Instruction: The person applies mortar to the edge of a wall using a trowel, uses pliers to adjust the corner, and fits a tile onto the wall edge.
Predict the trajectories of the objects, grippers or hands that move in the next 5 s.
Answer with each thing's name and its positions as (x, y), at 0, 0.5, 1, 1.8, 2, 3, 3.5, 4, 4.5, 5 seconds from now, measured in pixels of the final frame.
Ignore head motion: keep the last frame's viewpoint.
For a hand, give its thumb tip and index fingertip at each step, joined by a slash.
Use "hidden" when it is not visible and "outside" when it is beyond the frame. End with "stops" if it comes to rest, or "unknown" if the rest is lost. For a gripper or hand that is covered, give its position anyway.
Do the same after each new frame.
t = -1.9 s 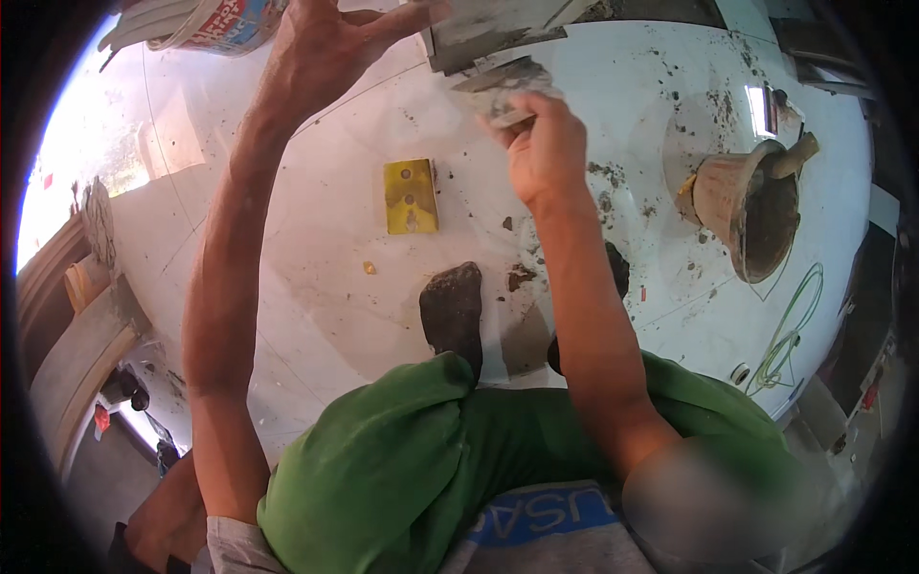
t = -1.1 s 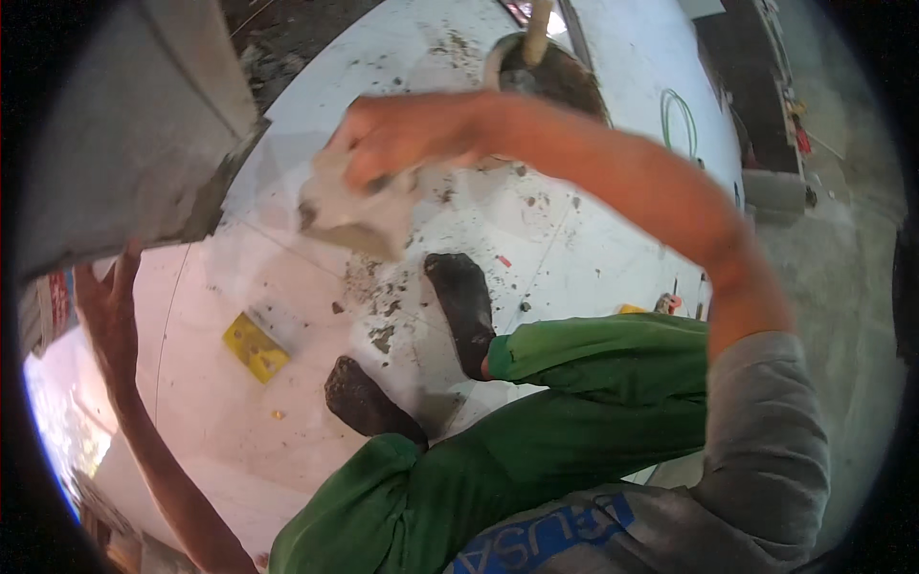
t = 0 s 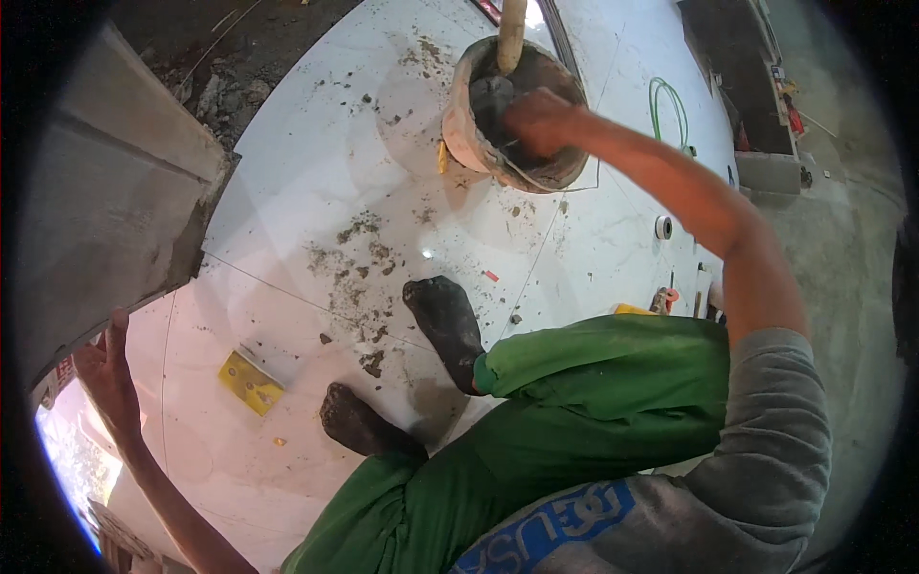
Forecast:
flat mortar scraper: (510, 132) (529, 134) (558, 139) (214, 233) (198, 222) (232, 262) (204, 254) (375, 180) (546, 143) hidden
mortar bucket: (514, 115) (525, 121) (476, 140) (476, 140) (476, 140) (476, 140) (476, 140) (476, 140) (476, 140) (518, 127)
left hand: (112, 310)/(99, 297) (118, 310)/(100, 293) (121, 301)/(90, 280) (122, 301)/(98, 286) (123, 300)/(99, 284) (125, 301)/(95, 284) (123, 305)/(90, 281) stops
right hand: (534, 135)/(529, 127) (542, 137)/(538, 130) (557, 127)/(546, 104) (215, 238)/(219, 257) (200, 234)/(209, 250) (251, 269)/(260, 289) (204, 255)/(213, 278) (473, 21)/outside (571, 130)/(565, 123) (545, 147)/(544, 143)

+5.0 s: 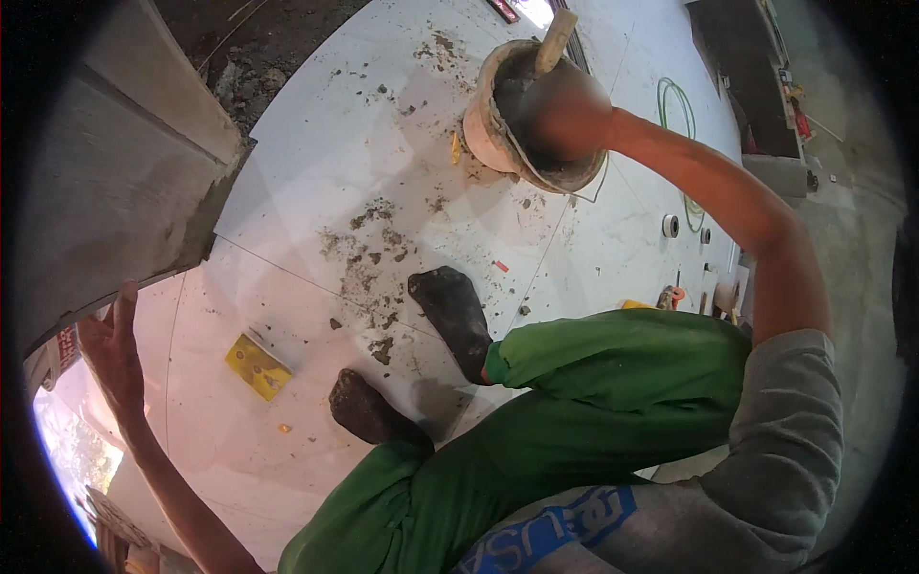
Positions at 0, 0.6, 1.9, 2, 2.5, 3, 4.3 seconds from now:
flat mortar scraper: hidden hidden hidden hidden (240, 182) (208, 195) hidden
left hand: (125, 285)/(97, 264) (137, 289)/(110, 275) (138, 273)/(108, 259) (137, 277)/(109, 265) (133, 273)/(102, 258) (132, 279)/(103, 267) (119, 290)/(109, 282)
right hand: (558, 139)/(557, 136) (568, 147)/(567, 138) (216, 188)/(223, 202) (208, 200)/(214, 219) (240, 190)/(244, 210) (205, 223)/(217, 250) (557, 137)/(551, 128)

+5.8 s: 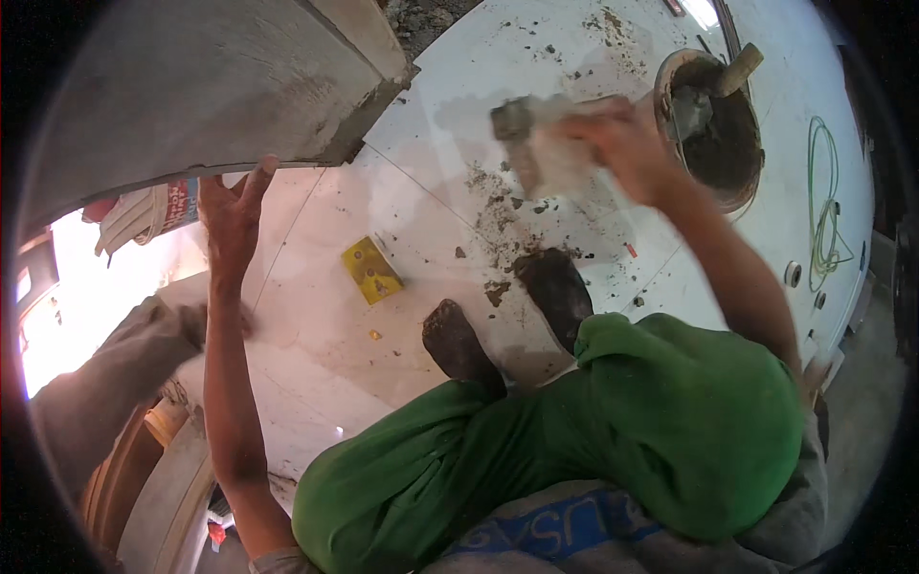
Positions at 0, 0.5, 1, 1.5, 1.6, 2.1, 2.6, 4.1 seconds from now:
flat mortar scraper: (538, 143) (409, 111) (399, 85) (376, 98) (367, 107) (577, 87) hidden (508, 152)
left hand: (275, 161)/(244, 141) (260, 173)/(252, 165) (258, 184)/(247, 177) (253, 187)/(238, 174) (251, 189)/(234, 175) (239, 194)/(238, 182) (241, 187)/(232, 178) (258, 171)/(249, 163)
right hand: (562, 147)/(558, 145) (426, 109)/(429, 134) (380, 95)/(387, 119) (356, 111)/(369, 134) (358, 122)/(363, 143) (632, 91)/(618, 97) (705, 161)/(698, 152) (540, 140)/(539, 150)

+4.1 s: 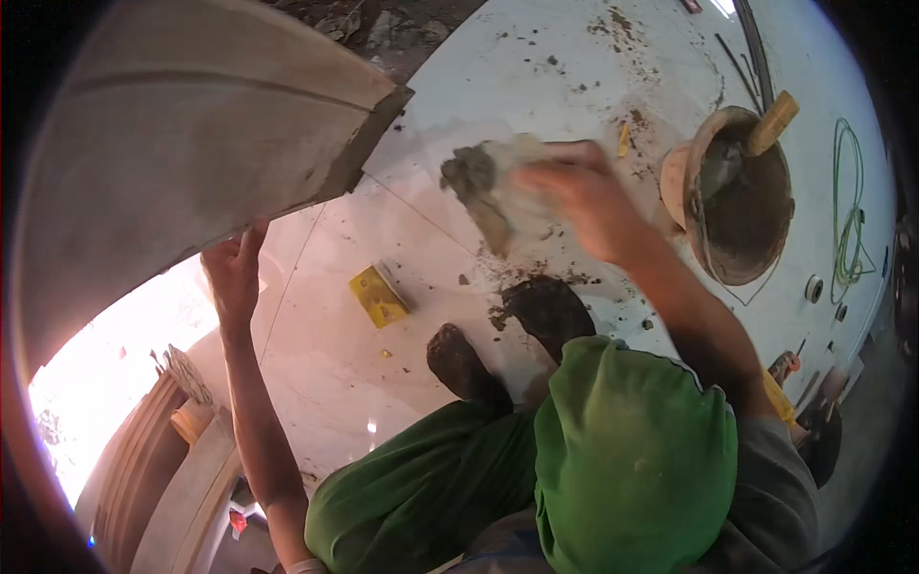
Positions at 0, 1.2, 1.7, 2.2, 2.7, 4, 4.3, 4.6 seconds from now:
flat mortar scraper: (495, 191) (388, 108) (428, 139) (391, 123) (391, 154) (755, 154) (720, 167) (684, 181)
left hand: (255, 216)/(247, 205) (256, 226)/(248, 215) (263, 219)/(247, 205) (268, 209)/(237, 184) (265, 205)/(233, 179) (270, 216)/(247, 189) (257, 212)/(233, 189) (245, 221)/(232, 201)
right hand: (529, 177)/(530, 184) (377, 122)/(380, 145) (445, 137)/(439, 140) (407, 99)/(398, 98) (397, 138)/(392, 129) (766, 163)/(754, 142) (747, 225)/(747, 214) (726, 223)/(724, 210)

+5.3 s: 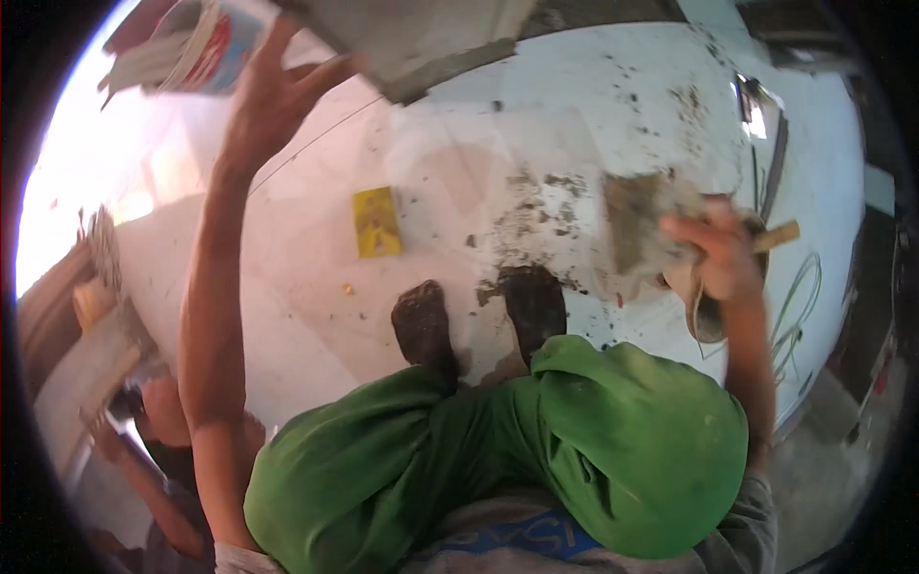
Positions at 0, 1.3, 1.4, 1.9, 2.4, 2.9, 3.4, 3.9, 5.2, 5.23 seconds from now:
flat mortar scraper: (649, 230) (446, 113) (447, 105) (483, 114) (461, 74) (473, 86) (502, 103) (491, 93) stops
left hand: (352, 63)/(328, 17) (354, 55)/outside (360, 54)/outside (364, 52)/outside (362, 52)/outside (362, 53)/outside (361, 51)/outside (357, 61)/(329, 21) (341, 70)/(319, 38) (339, 72)/(319, 34)
right hand: (668, 236)/(662, 220) (462, 112)/(462, 109) (460, 103)/(460, 99) (501, 114)/(498, 109) (490, 69)/(477, 65) (490, 88)/(480, 87) (519, 118)/(510, 113) (505, 87)/(498, 87) (504, 92)/(497, 99) (503, 92)/(496, 98)

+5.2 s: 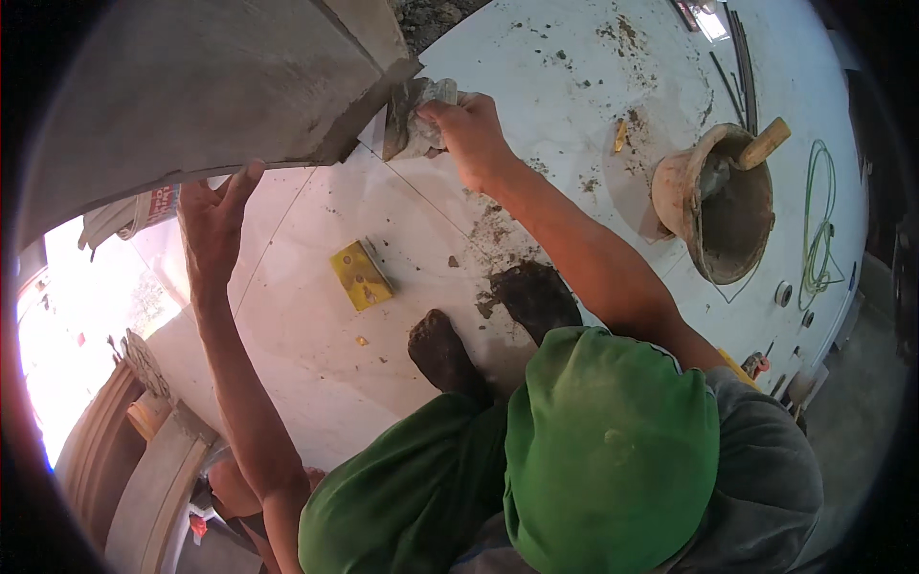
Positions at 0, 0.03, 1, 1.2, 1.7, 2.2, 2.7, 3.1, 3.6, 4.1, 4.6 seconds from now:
flat mortar scraper: (416, 118) (415, 118) (428, 118) (421, 113) (415, 109) (420, 115) (410, 108) (605, 181) (778, 302) (832, 275) (713, 259)
left hand: (258, 164)/(232, 140) (258, 166)/(231, 137) (258, 160)/(232, 143) (258, 161)/(232, 141) (261, 162)/(241, 152) (258, 163)/(240, 159) (256, 162)/(235, 150) (238, 192)/(226, 169) (242, 164)/(224, 143) (241, 160)/(225, 144) (238, 168)/(221, 141)
right hand: (422, 110)/(419, 118) (422, 109)/(419, 118) (435, 107)/(440, 118) (429, 104)/(435, 115) (425, 95)/(427, 110) (432, 102)/(444, 116) (430, 94)/(430, 105) (634, 208)/(636, 181) (798, 303)/(793, 295) (848, 288)/(840, 253) (692, 294)/(708, 262)

